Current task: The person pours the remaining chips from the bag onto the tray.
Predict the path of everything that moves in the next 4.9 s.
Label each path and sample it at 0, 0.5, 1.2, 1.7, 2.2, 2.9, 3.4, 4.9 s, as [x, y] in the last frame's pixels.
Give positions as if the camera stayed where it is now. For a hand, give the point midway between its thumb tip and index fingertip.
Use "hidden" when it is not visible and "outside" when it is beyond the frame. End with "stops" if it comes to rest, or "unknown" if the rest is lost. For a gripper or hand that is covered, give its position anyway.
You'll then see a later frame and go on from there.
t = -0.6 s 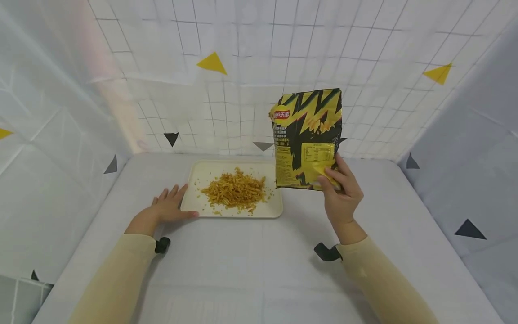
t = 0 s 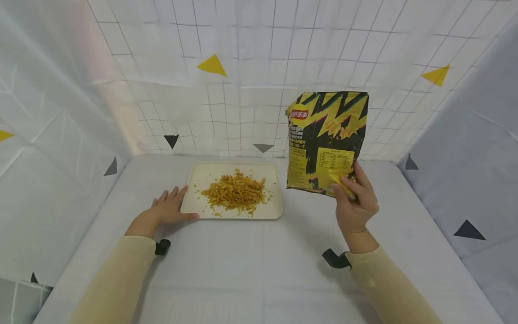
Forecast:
black and yellow chip bag: [325, 142] [341, 144] [339, 161] [342, 166] [351, 168] [369, 168] [355, 167] [326, 182]
right hand: [343, 181] [354, 176] [357, 187] [359, 187] [364, 189] [377, 187] [363, 188] [329, 196]

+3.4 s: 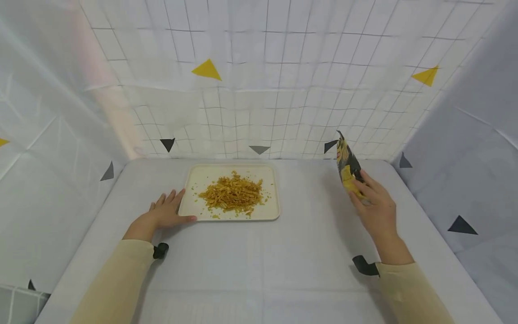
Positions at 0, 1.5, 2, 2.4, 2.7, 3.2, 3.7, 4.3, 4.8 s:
black and yellow chip bag: [350, 167] [322, 182] [321, 188] [321, 188] [317, 187] [316, 189] stops
right hand: [358, 187] [325, 196] [319, 200] [319, 199] [325, 197] [324, 198] [318, 196] [312, 196] [313, 195]

